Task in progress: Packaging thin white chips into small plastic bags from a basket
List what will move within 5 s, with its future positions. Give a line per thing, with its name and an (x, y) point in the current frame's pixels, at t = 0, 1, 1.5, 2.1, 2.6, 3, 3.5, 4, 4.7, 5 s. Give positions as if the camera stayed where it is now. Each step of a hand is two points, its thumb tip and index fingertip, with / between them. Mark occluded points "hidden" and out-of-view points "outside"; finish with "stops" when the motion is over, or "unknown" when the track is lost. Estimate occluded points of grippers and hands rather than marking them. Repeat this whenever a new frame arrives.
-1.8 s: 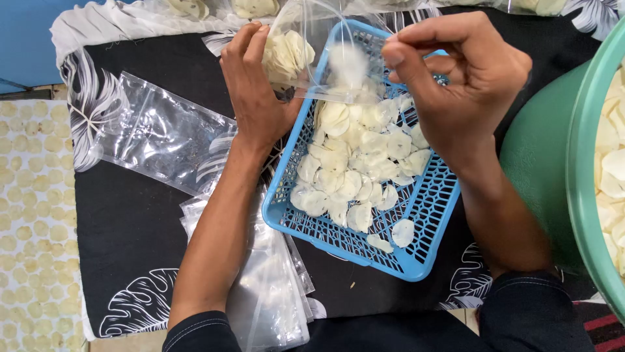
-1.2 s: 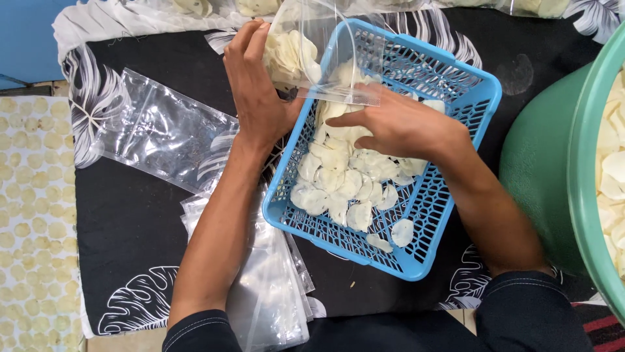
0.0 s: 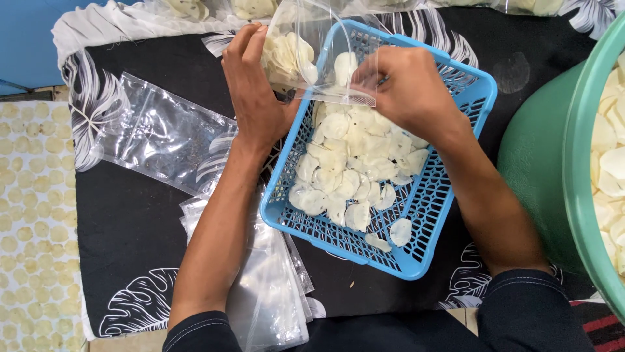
clear zip bag of chips: (311, 55) (305, 57) (309, 62) (281, 55) (295, 57) (296, 57) (296, 55) (294, 52) (305, 57) (242, 36)
thin white chips: (347, 68) (357, 59) (353, 87) hidden hidden hidden hidden hidden hidden hidden
thin white chips: hidden hidden hidden hidden hidden hidden hidden (395, 34) (337, 59) hidden
left hand: (314, 72)/(267, 30) (309, 71)/(264, 29) (313, 71)/(273, 30) (310, 71)/(249, 28) (311, 69)/(256, 27) (307, 70)/(255, 27) (306, 67)/(258, 23) (302, 63)/(248, 24) (307, 67)/(262, 27) (283, 53)/(228, 24)
right hand: (353, 90)/(358, 80) (376, 67)/(373, 48) (342, 94)/(348, 77) (361, 87)/(353, 68) (359, 115)/(358, 107) (355, 139)/(345, 135) (352, 141)/(367, 143) (419, 38)/(426, 41) (356, 71)/(355, 34) (398, 44)/(393, 6)

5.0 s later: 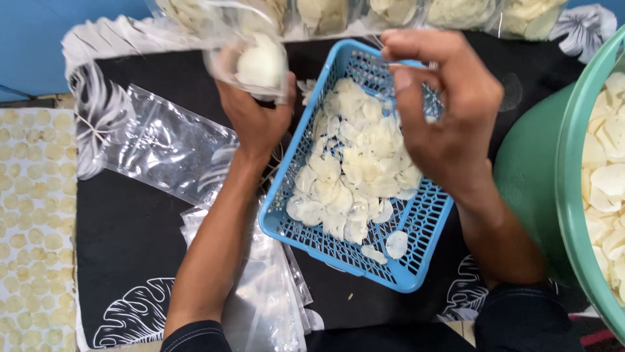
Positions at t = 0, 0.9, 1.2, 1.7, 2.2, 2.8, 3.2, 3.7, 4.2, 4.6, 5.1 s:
clear zip bag of chips: (252, 57) (299, 71) (304, 72) (305, 70) (310, 70) (312, 74) (314, 78) (319, 81) (322, 75) stops
left hand: (289, 73)/(240, 45) (308, 89)/(267, 51) (310, 89)/(269, 50) (309, 84)/(263, 46) (308, 82)/(270, 49) (308, 88)/(272, 50) (314, 89)/(272, 53) (313, 91)/(279, 56) (313, 89)/(280, 49) stops
right hand: (400, 71)/(397, 37) (369, 118)/(365, 112) (372, 120)/(348, 107) (375, 61)/(363, 43) (379, 79)/(392, 32) (379, 77)/(379, 41) (374, 156)/(358, 111) (355, 210)/(315, 173) (377, 128)/(376, 99) (390, 107)/(368, 87) (388, 136)/(382, 107)

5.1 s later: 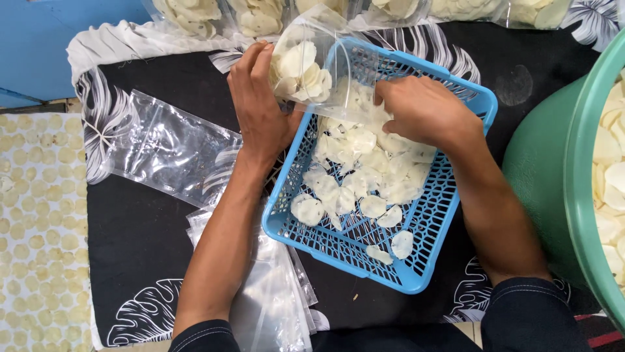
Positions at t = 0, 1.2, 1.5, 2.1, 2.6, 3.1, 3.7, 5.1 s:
clear zip bag of chips: (317, 70) (313, 68) (315, 70) (316, 73) (318, 70) (318, 70) (320, 70) (283, 57)
thin white chips: hidden (366, 57) (404, 55) hidden hidden hidden hidden hidden
thin white chips: hidden hidden hidden hidden hidden (361, 82) (378, 45) hidden
left hand: (313, 86)/(274, 47) (311, 88)/(273, 46) (311, 88)/(274, 47) (311, 91)/(276, 50) (311, 89)/(275, 47) (311, 88)/(275, 48) (312, 85)/(276, 46) (309, 85)/(247, 42)
right hand: (391, 131)/(384, 101) (379, 66)/(398, 38) (393, 68)/(383, 12) (379, 57)/outside (374, 139)/(369, 124) (371, 96)/(365, 62) (377, 53)/(369, 33) (377, 140)/(387, 87)

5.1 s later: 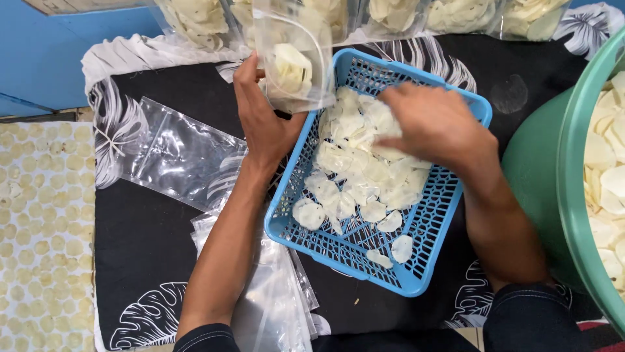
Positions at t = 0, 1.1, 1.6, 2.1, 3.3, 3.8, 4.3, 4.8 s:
clear zip bag of chips: (291, 66) (318, 79) (322, 82) (325, 97) (287, 90) (302, 99) stops
thin white chips: hidden hidden hidden hidden hidden (357, 123) (366, 96) (345, 109)
left hand: (315, 94)/(257, 52) (320, 99)/(277, 57) (324, 98)/(282, 60) (325, 96)/(292, 63) (298, 104)/(255, 68) (301, 110)/(268, 72) (300, 109)/(265, 72) (301, 112)/(270, 73)
right hand: (379, 148)/(390, 98) (364, 159)/(358, 134) (364, 139)/(374, 136) (368, 119)/(356, 102) (358, 135)/(345, 114) (349, 138)/(345, 130) (371, 96)/(377, 88) (332, 105)/(335, 87)

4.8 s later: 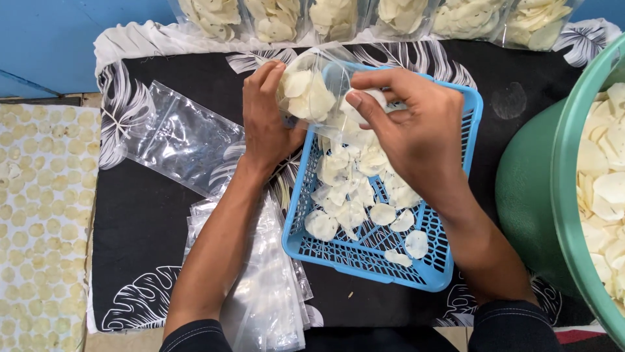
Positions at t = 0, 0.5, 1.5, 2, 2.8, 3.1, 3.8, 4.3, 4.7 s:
clear zip bag of chips: (314, 90) (314, 85) (302, 80) (313, 96) (316, 92) (318, 94) (291, 89) (298, 90) (302, 91)
thin white chips: hidden hidden hidden hidden (376, 97) (394, 90) hidden hidden hidden
left hand: (312, 106)/(285, 65) (315, 103)/(280, 61) (316, 107)/(274, 60) (315, 111)/(283, 71) (317, 108)/(282, 69) (321, 109)/(284, 69) (320, 103)/(259, 62) (320, 107)/(274, 65) (323, 108)/(275, 65)
right hand: (350, 98)/(354, 81) (369, 109)/(342, 78) (388, 135)/(388, 120) (369, 113)/(381, 109) (373, 116)/(380, 105) (387, 104)/(362, 62) (397, 110)/(400, 75) (420, 167)/(426, 142) (387, 143)/(390, 119)

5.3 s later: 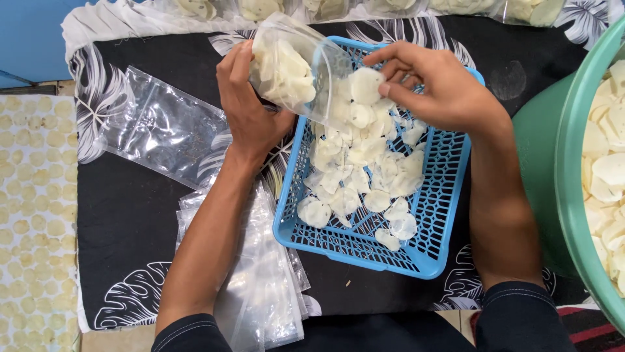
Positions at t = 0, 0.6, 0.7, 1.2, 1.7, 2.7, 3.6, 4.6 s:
clear zip bag of chips: (295, 72) (304, 81) (306, 82) (306, 82) (307, 86) (295, 58) (295, 36) (314, 68)
thin white chips: (365, 86) (348, 94) (343, 99) (330, 109) hidden hidden hidden hidden
left hand: (300, 85)/(253, 44) (300, 90)/(262, 49) (299, 90)/(262, 49) (302, 88)/(266, 51) (302, 93)/(271, 53) (300, 89)/(259, 34) (287, 89)/(271, 51) (286, 83)/(281, 52)
right hand: (384, 91)/(368, 63) (364, 96)/(369, 72) (360, 106)/(368, 90) (348, 118)/(355, 110) (340, 135)/(344, 121) (301, 71)/(311, 28) (347, 13)/outside (337, 72)/(329, 55)

